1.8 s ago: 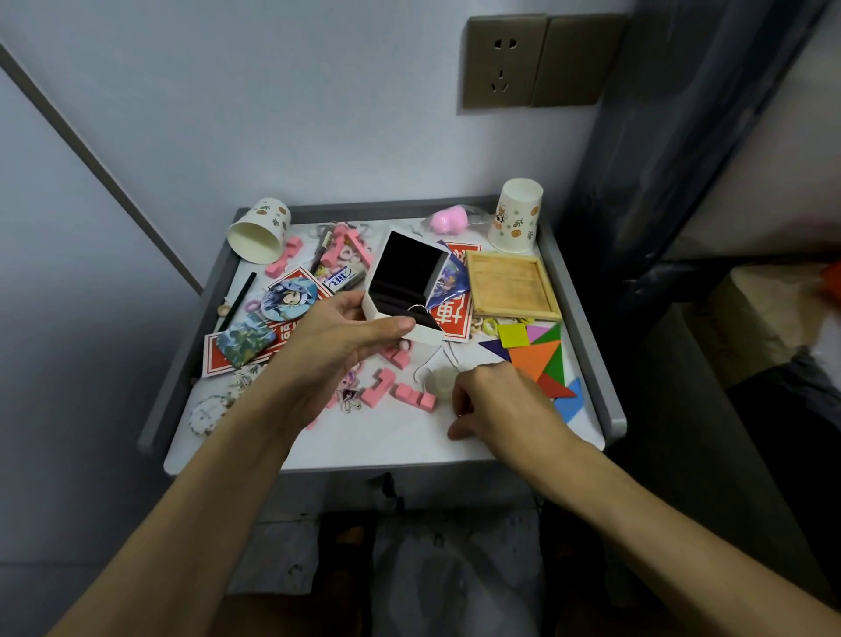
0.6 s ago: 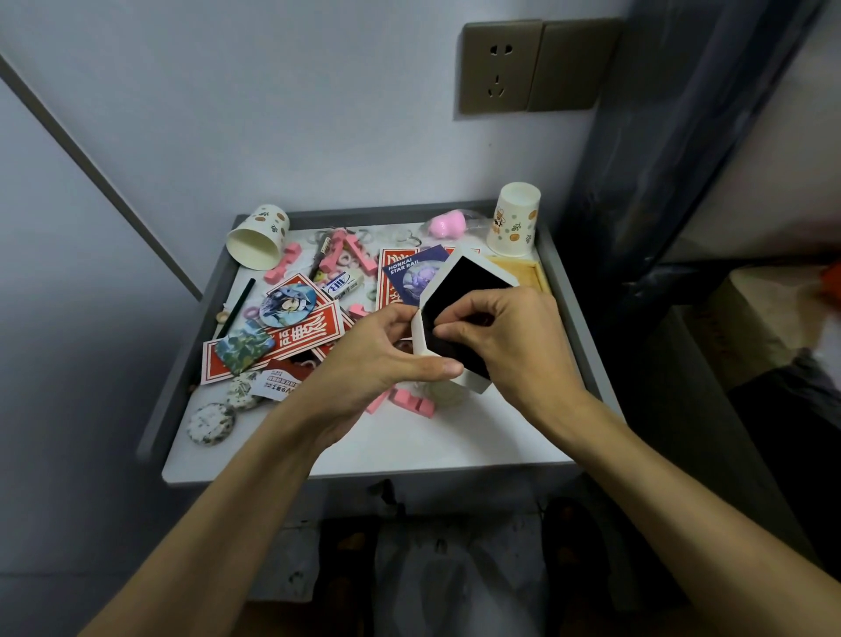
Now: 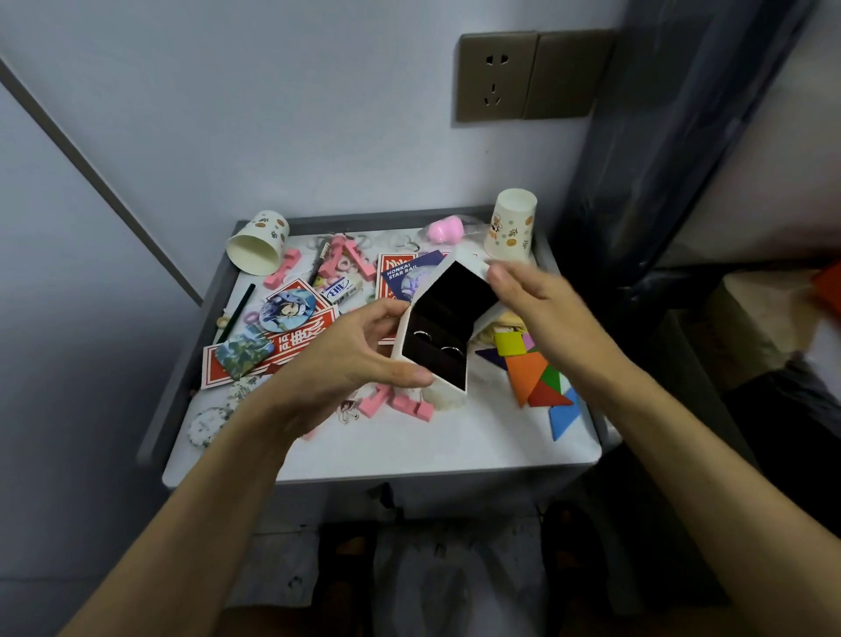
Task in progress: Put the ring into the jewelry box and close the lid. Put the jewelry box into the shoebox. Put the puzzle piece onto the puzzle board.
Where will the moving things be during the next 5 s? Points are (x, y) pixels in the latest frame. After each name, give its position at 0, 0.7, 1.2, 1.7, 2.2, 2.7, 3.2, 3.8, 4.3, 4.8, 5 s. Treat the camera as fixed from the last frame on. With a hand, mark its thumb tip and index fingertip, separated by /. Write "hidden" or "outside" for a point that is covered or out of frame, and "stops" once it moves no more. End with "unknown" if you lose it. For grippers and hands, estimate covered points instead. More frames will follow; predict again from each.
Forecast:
white jewelry box: (444, 323) (473, 314) outside outside outside outside outside hidden hidden hidden hidden
square wooden puzzle board: (506, 319) (506, 319) (506, 319) (506, 319) (506, 319) (506, 319) (506, 319) (481, 271) (477, 328) (409, 308) (411, 316)
left hand: (425, 383)/(425, 319) (483, 337)/(466, 287) outside outside outside outside (396, 329)/(402, 317) (437, 283)/(453, 305) (422, 306)/(439, 315) (404, 307)/(398, 296) (410, 314)/(404, 303)
right hand: (484, 272)/(466, 275) (491, 343)/(491, 264) outside outside outside outside (487, 325)/(495, 296) (497, 304)/(478, 277) (516, 308)/(523, 275) (506, 371)/(529, 329) (501, 394)/(530, 337)

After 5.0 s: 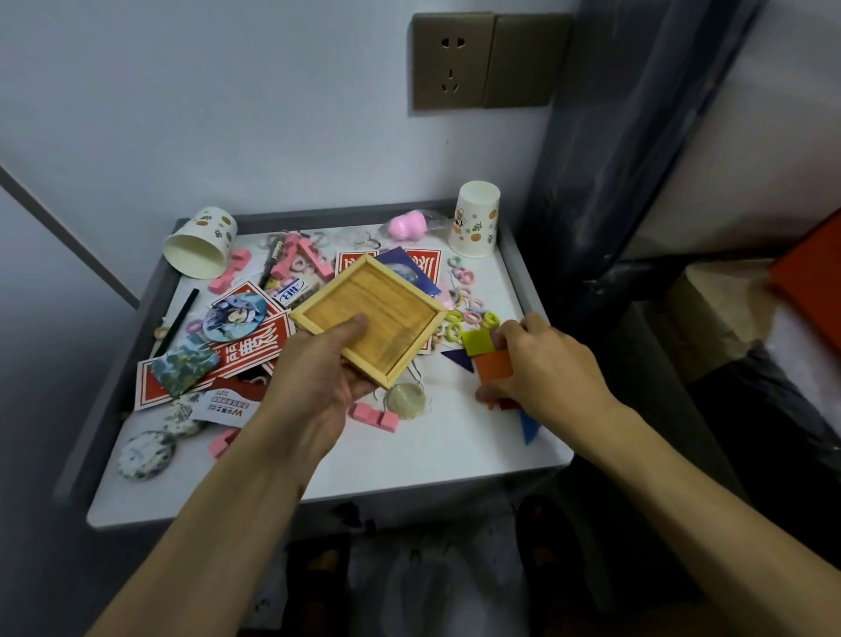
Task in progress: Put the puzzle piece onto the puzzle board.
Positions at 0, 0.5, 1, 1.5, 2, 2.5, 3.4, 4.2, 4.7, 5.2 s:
square wooden puzzle board: (369, 319) (415, 337) (433, 333) (439, 314) (391, 323) (394, 324) (422, 345) (416, 344) (401, 345) (427, 347)
orange triangle puzzle piece: (493, 368) (476, 317) (442, 361) (434, 336) (382, 343) (386, 345) (391, 358) (381, 358) (372, 360) (402, 362)
red triangle puzzle piece: (507, 405) (507, 405) (507, 405) (507, 405) (507, 405) (507, 405) (455, 353) (452, 377) (445, 370) (472, 377)
blue parallelogram puzzle piece: (530, 427) (530, 427) (530, 427) (530, 427) (530, 427) (530, 427) (530, 427) (530, 427) (542, 417) (486, 360)
left hand: (368, 317)/(363, 305) (393, 311)/(409, 316) (436, 361)/(427, 331) (414, 321)/(409, 310) (382, 316)/(377, 311) (385, 317)/(375, 312) (408, 326)/(402, 315) (400, 324)/(396, 313) (390, 322)/(379, 315) (412, 323)/(407, 315)
right hand: (470, 396)/(498, 335) (473, 299)/(473, 290) (445, 335)/(447, 321) (467, 312)/(498, 289) (500, 372)/(521, 330) (475, 368)/(510, 318) (455, 336)/(450, 333) (448, 355)/(434, 347) (539, 439)/(517, 408) (491, 359)/(495, 351)

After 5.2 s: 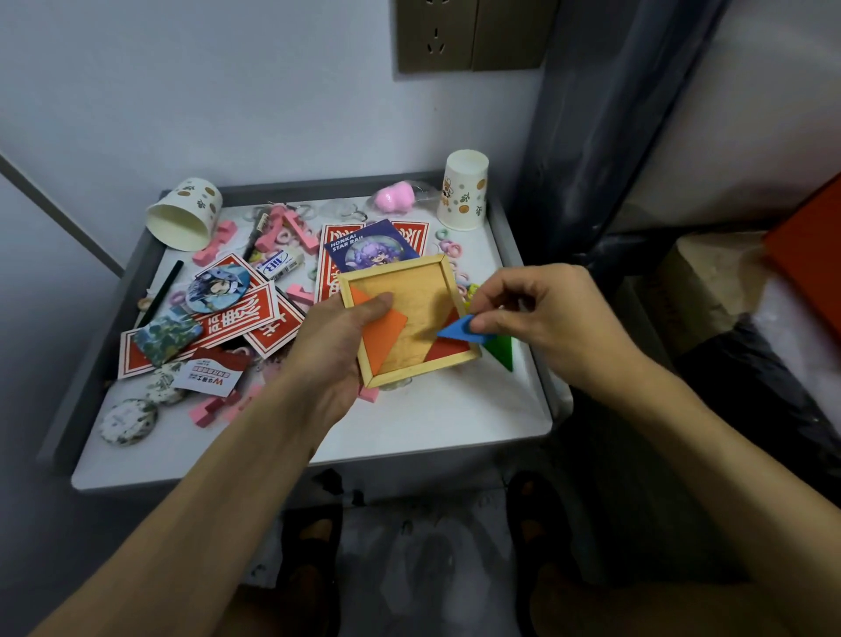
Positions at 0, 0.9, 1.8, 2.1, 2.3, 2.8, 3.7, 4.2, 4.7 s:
square wooden puzzle board: (410, 319) (405, 322) (380, 310) (384, 315) (387, 318) (410, 333) (375, 313) (367, 310) (384, 321)
orange triangle puzzle piece: (381, 332) (379, 342) (350, 324) (354, 327) (356, 329) (376, 334) (343, 324) (336, 323) (354, 332)
red triangle puzzle piece: (445, 345) hidden (415, 322) (419, 326) (422, 330) (435, 361) (402, 325) (393, 321) (406, 336)
blue parallelogram puzzle piece: (463, 330) (397, 365) (378, 342) (381, 345) (383, 349) (393, 364) (366, 343) (359, 341) (374, 352)
green triangle puzzle piece: (499, 349) hidden (482, 357) (488, 369) (486, 365) (403, 304) (360, 277) (349, 273) (365, 287)
left hand: (392, 293)/(388, 286) (390, 299)/(397, 289) (360, 285)/(354, 284) (360, 286)/(357, 287) (362, 285)/(362, 288) (380, 292)/(391, 295) (351, 279)/(355, 283) (341, 277)/(346, 282) (362, 294)/(367, 288)
right hand: (467, 329)/(471, 319) (401, 359)/(403, 345) (477, 377)/(471, 314) (474, 398)/(485, 339) (472, 379)/(484, 335) (433, 326)/(426, 309) (465, 324)/(480, 294) (465, 348)/(489, 326) (437, 281)/(435, 282)

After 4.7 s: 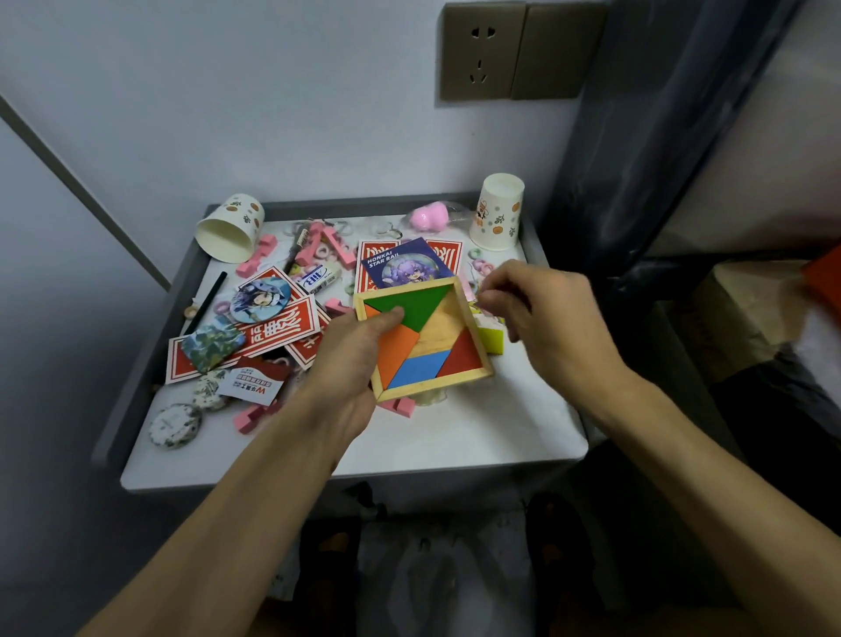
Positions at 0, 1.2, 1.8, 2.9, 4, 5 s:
square wooden puzzle board: (423, 338) (403, 328) (396, 328) (421, 336) (380, 321) (422, 337)
orange triangle puzzle piece: (394, 348) (377, 344) (370, 348) (391, 352) (352, 341) (385, 345)
red triangle puzzle piece: (463, 356) (446, 336) (438, 336) (461, 359) (424, 330) (460, 356)
blue parallelogram puzzle piece: (419, 369) (405, 357) (398, 357) (420, 367) (381, 351) (412, 365)
green triangle puzzle piece: (415, 306) (393, 294) (382, 295) (412, 303) (365, 288) (408, 305)
small pink triangle puzzle piece: hidden (409, 335) (401, 336) (426, 345) (382, 330) (421, 345)
yellow square puzzle piece: (491, 340) (487, 337) (493, 317) (439, 328) (402, 307) (442, 330)
dark purple triangle puzzle piece: (481, 358) (481, 358) (481, 358) hidden (483, 333) (453, 312)
left hand: (403, 311)/(408, 305) (396, 305)/(393, 299) (400, 316)/(387, 297) (421, 327)/(410, 305) (387, 308)/(374, 294) (427, 324)/(413, 304)
right hand: (479, 301)/(477, 302) (481, 326)/(482, 310) (489, 302)/(492, 294) (439, 317)/(443, 312) (478, 336)/(483, 324) (464, 304)/(444, 294)

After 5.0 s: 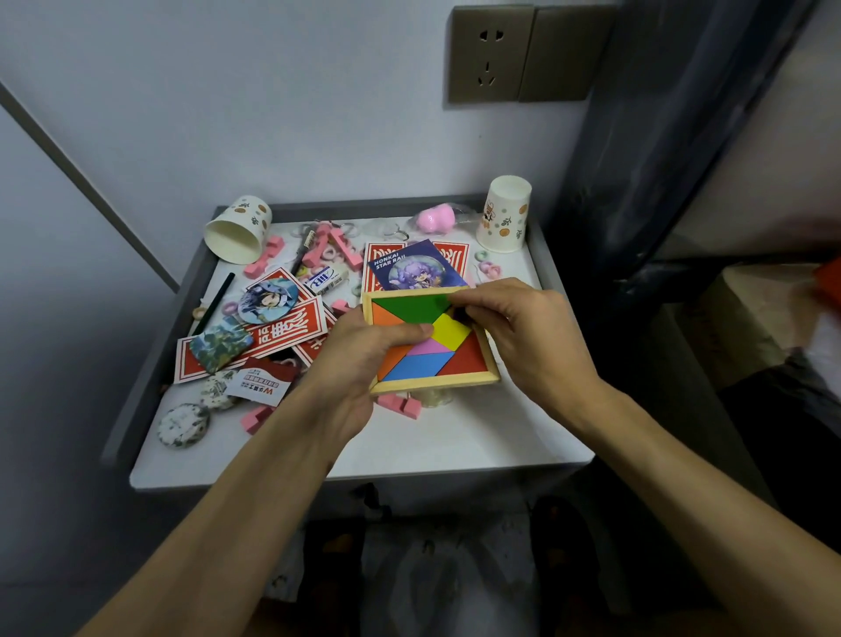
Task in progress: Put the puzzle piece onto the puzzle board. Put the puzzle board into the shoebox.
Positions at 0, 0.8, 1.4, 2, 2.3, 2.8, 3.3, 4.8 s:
square wooden puzzle board: (430, 339) (442, 338) (435, 330) (459, 315) (502, 320) outside outside outside
orange triangle puzzle piece: (393, 347) (404, 326) (397, 327) (423, 310) (462, 310) outside outside outside
red triangle puzzle piece: (468, 359) (480, 369) (473, 354) (493, 330) (531, 346) outside outside hidden
blue parallelogram puzzle piece: (419, 366) (432, 372) (424, 360) (457, 341) (489, 345) (808, 292) outside outside
green triangle puzzle piece: (415, 307) (436, 304) (423, 297) (450, 281) (495, 284) outside outside outside
small pink triangle puzzle piece: (428, 347) (443, 351) (434, 339) (456, 322) (493, 324) outside outside outside
yellow square puzzle piece: (449, 332) (465, 334) (453, 321) (477, 305) (518, 309) outside outside outside
dark purple triangle puzzle piece: (461, 314) (476, 309) (463, 297) (490, 282) (536, 288) outside outside hidden
left hand: (435, 326)/(421, 306) (449, 327)/(432, 298) (436, 317)/(424, 296) (457, 342)/(451, 311) (493, 343)/(487, 311) (821, 252)/(804, 257) outside outside
right hand: (472, 306)/(452, 297) (477, 311)/(470, 271) (455, 330)/(459, 288) (478, 326)/(476, 304) (534, 322)/(522, 331) outside outside outside

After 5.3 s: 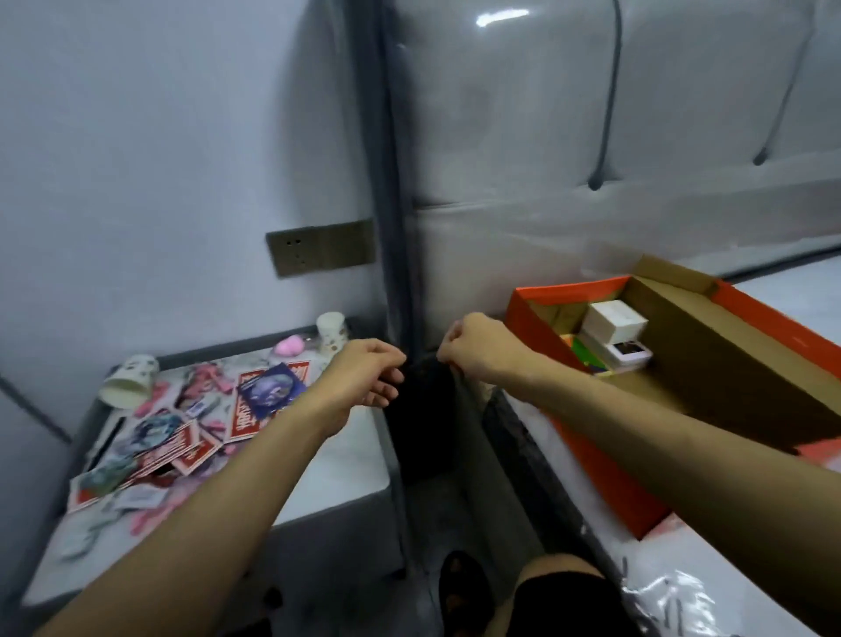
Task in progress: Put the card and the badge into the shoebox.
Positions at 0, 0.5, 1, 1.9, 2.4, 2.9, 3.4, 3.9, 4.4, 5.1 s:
dark blue anime packet: (272, 390) (272, 390) (263, 390) (259, 382) (223, 410) (216, 418) (221, 415) (243, 400) (421, 326) (626, 309)
round anime badge: (158, 431) (158, 431) (158, 431) (193, 423) (217, 418) (209, 420) (214, 413) (234, 406) (404, 336) (616, 301)
green illustrated card: (108, 475) (110, 468) (112, 460) (135, 412) (196, 413) (207, 406) (214, 403) (237, 390) (419, 309) (559, 280)
red and white card: (142, 494) (142, 494) (142, 494) (142, 494) (142, 494) (142, 494) (140, 485) (203, 388) (395, 316) (539, 277)
left hand: (400, 356)/(404, 361) (123, 462)/(111, 451) (133, 470)/(101, 454) (152, 404)/(140, 399) (191, 403)/(195, 389) (156, 437)/(156, 423) (147, 491)/(145, 473) (216, 389)/(219, 384) (403, 318)/(407, 306) (546, 284)/(554, 284)
right hand: (440, 353)/(446, 364) (245, 397)/(272, 376) (247, 402)/(284, 372) (248, 386)/(269, 368) (226, 396)/(212, 403) (213, 409)/(211, 413) (219, 407)/(215, 414) (243, 391)/(239, 391) (407, 307)/(404, 323) (624, 314)/(629, 316)

